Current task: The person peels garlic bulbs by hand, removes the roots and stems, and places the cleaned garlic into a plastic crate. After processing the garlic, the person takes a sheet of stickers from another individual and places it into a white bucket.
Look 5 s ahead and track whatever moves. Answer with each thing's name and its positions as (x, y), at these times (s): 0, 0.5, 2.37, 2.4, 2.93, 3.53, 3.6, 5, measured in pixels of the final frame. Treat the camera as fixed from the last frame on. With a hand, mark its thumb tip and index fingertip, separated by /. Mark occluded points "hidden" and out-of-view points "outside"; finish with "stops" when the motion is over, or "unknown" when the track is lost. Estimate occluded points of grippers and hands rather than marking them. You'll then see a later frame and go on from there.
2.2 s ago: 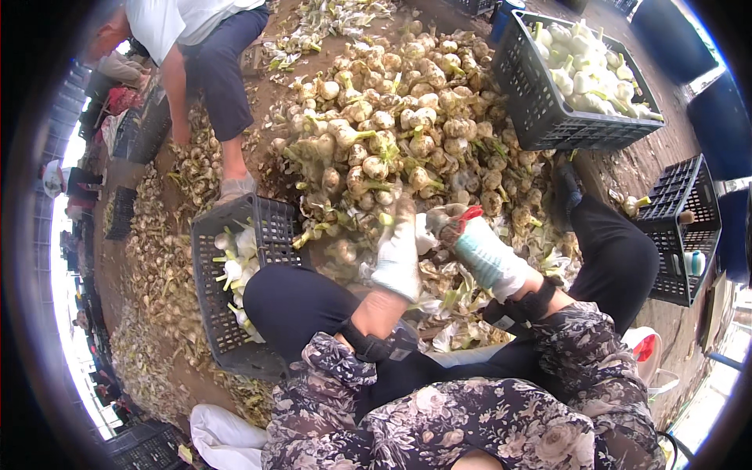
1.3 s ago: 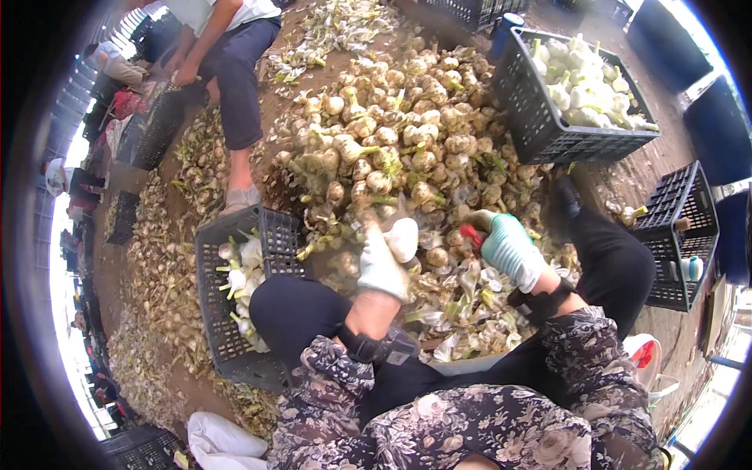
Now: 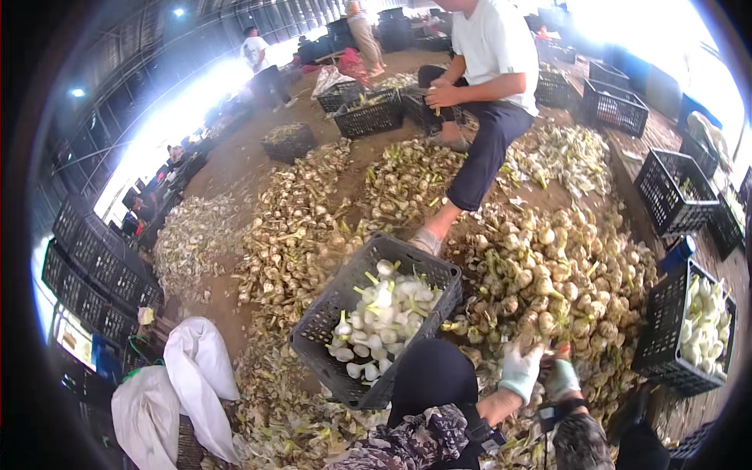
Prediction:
small red-handled knife: (560, 351) (624, 385) (632, 393) (634, 392) (634, 399) (644, 395) (596, 416) (589, 408)
garlic bulb: (545, 357) (584, 367) (594, 390) (594, 388) (592, 403) (576, 393) (574, 393) (565, 392)
left hand: (536, 345)/(531, 338) (585, 376)/(591, 349) (588, 382)/(599, 370) (588, 380)/(600, 369) (588, 405)/(600, 386) (576, 413)/(587, 373) (569, 414)/(582, 369) (574, 357)/(576, 365)
right hand: (551, 353)/(541, 353) (606, 374)/(604, 377) (624, 388)/(610, 383) (626, 388)/(612, 381) (627, 401)/(616, 391) (626, 392)/(621, 388) (587, 410)/(587, 404) (577, 400)/(580, 389)

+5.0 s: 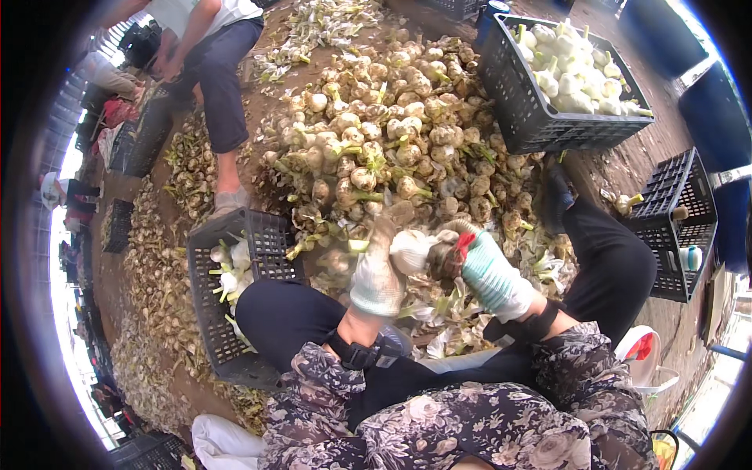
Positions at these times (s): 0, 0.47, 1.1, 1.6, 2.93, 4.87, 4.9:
small red-handled knife: (461, 247) (491, 224) (479, 231) (445, 249) (422, 294) hidden hidden
garlic bulb: (410, 251) (406, 258) (399, 262) (390, 264) (386, 264) hidden hidden
left hand: (376, 214)/(406, 211) (383, 226)/(393, 203) (376, 224)/(390, 208) (375, 233)/(382, 204) (370, 220)/(396, 217) (358, 194)/(368, 184) (360, 189)/(366, 179)
right hand: (431, 251)/(432, 233) (451, 235)/(441, 229) (434, 242)/(429, 239) (416, 260)/(405, 256) (422, 280)/(405, 261) (386, 179)/(375, 155) (386, 176)/(375, 152)

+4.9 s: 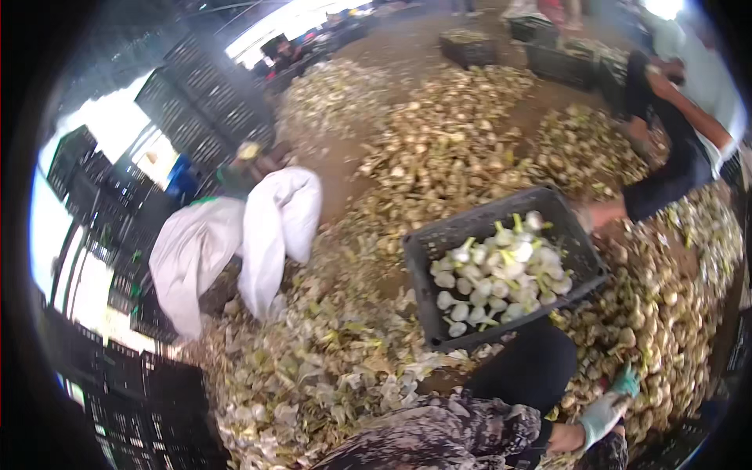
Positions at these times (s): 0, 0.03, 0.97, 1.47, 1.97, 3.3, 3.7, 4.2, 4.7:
garlic bulb: hidden hidden hidden (630, 441) (619, 461) (599, 462) (600, 467) (590, 469) outside
left hand: (628, 396)/(629, 394) (630, 395)/(632, 389) (636, 408)/(640, 387) (633, 453)/(657, 425) outside/(637, 446) outside/(619, 453) outside/(616, 453) outside/(604, 458) outside/(602, 455)
right hand: (610, 374)/(629, 358) (612, 373)/(630, 357) (568, 367)/(589, 346) (607, 409)/(620, 389) outside/(632, 458) outside/(607, 469) outside outside outside

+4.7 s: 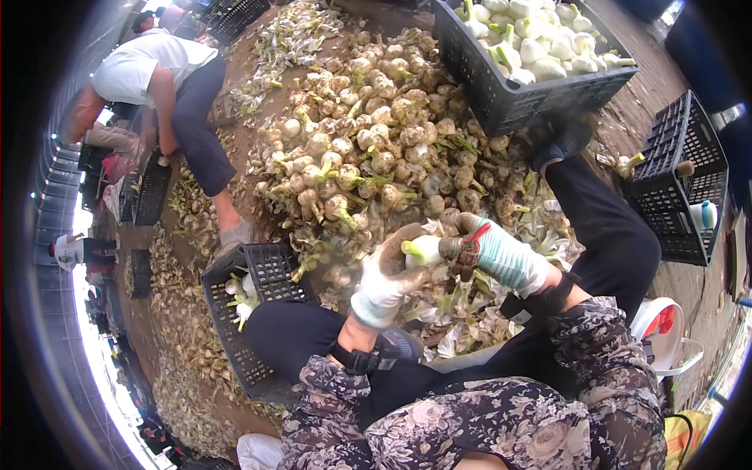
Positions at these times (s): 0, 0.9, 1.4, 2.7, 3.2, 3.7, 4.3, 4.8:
small red-handled knife: (477, 235) (472, 222) (424, 285) (467, 216) (411, 275) (449, 201) (435, 248) (445, 235)
garlic bulb: (425, 250) (395, 265) (394, 261) (382, 264) (389, 269) hidden hidden hidden
garlic bulb: hidden hidden hidden hidden hidden hidden (402, 266) (382, 242)
left hand: (426, 275)/(413, 230) (377, 241)/(388, 224) (360, 238)/(370, 227) (360, 235)/(374, 226) (340, 237)/(377, 231) (314, 246)/(309, 232) (375, 243)/(391, 237) (383, 249)/(381, 224)
right hand: (448, 243)/(446, 242) (447, 239)/(437, 242) (417, 276)/(420, 261) (443, 241)/(439, 230) (395, 284)/(382, 243) (450, 203)/(441, 185) (409, 260)/(393, 230) (413, 239)/(403, 232)

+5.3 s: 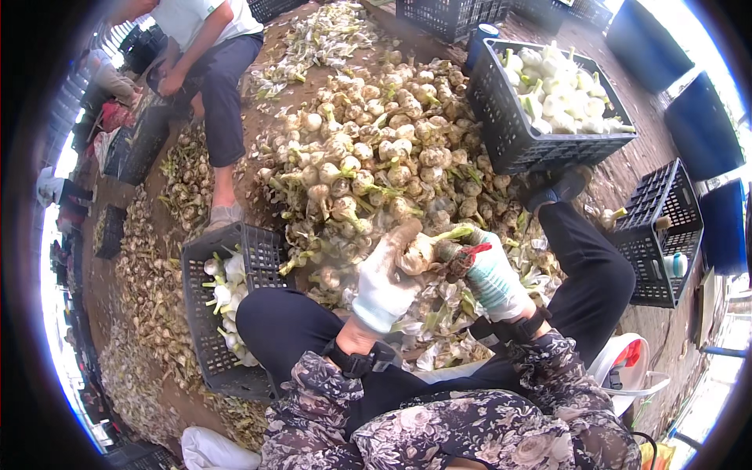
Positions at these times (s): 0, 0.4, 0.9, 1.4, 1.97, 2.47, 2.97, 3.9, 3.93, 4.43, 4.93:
small red-handled knife: (474, 251) (460, 240) (459, 256) (481, 240) (488, 261) (483, 260) (512, 241) (464, 258) (472, 255) (433, 274) (469, 249)
garlic bulb: (416, 253) (413, 246) (415, 253) (422, 247) (428, 260) (433, 264) (431, 261) (394, 270) (395, 270) (394, 271) (402, 272)
left hand: (430, 275)/(413, 226) (418, 258)/(420, 247) (424, 257)/(418, 234) (412, 247)/(414, 232) (440, 282)/(421, 231) (445, 281)/(427, 238) (428, 270)/(433, 237) (368, 233)/(391, 237) (365, 232)/(389, 237) (373, 236)/(376, 226) (372, 232)/(392, 239)
right hand: (445, 245)/(438, 241) (443, 246)/(435, 242) (447, 257)/(442, 241) (464, 244)/(451, 245) (475, 270)/(473, 264) (458, 256)/(453, 248) (475, 249)/(461, 241) (441, 255)/(431, 255) (448, 252)/(436, 254) (425, 272)/(418, 275) (449, 263)/(435, 265)

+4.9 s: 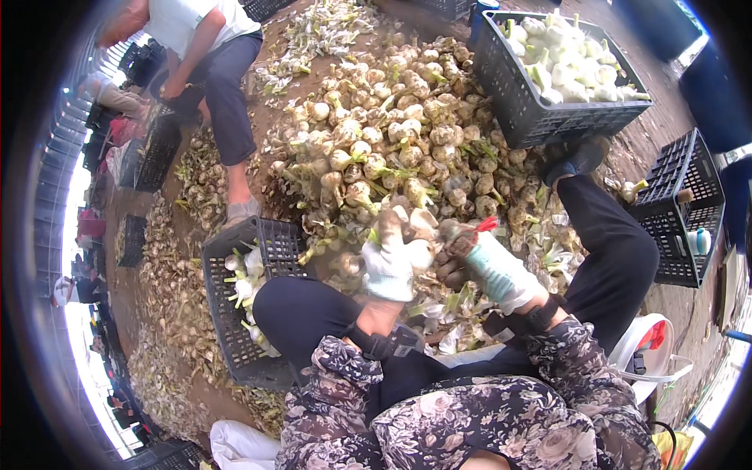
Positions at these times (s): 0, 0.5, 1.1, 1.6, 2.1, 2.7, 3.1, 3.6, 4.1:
small red-handled knife: (483, 227) (477, 239) (480, 232) (465, 266) (469, 268) (475, 231) (469, 234) (467, 253) (445, 272)
garlic bulb: (416, 254) (422, 259) (421, 261) (419, 261) (403, 251) (416, 247) (410, 246) (403, 248) (399, 240)
left hand: (383, 214)/(405, 221) (400, 218)/(407, 207) (424, 238)/(405, 215) (425, 249)/(398, 212) (387, 223)/(394, 211) (399, 215)/(406, 208) (383, 213)/(392, 214) (391, 223)/(391, 212) (384, 211)/(394, 207)
right hand: (462, 243)/(448, 245) (450, 254)/(443, 259) (451, 247)/(440, 253) (459, 260)/(442, 233) (457, 273)/(449, 263) (442, 233)/(437, 223) (435, 237)/(436, 243) (478, 247)/(472, 233) (445, 271)/(441, 255)

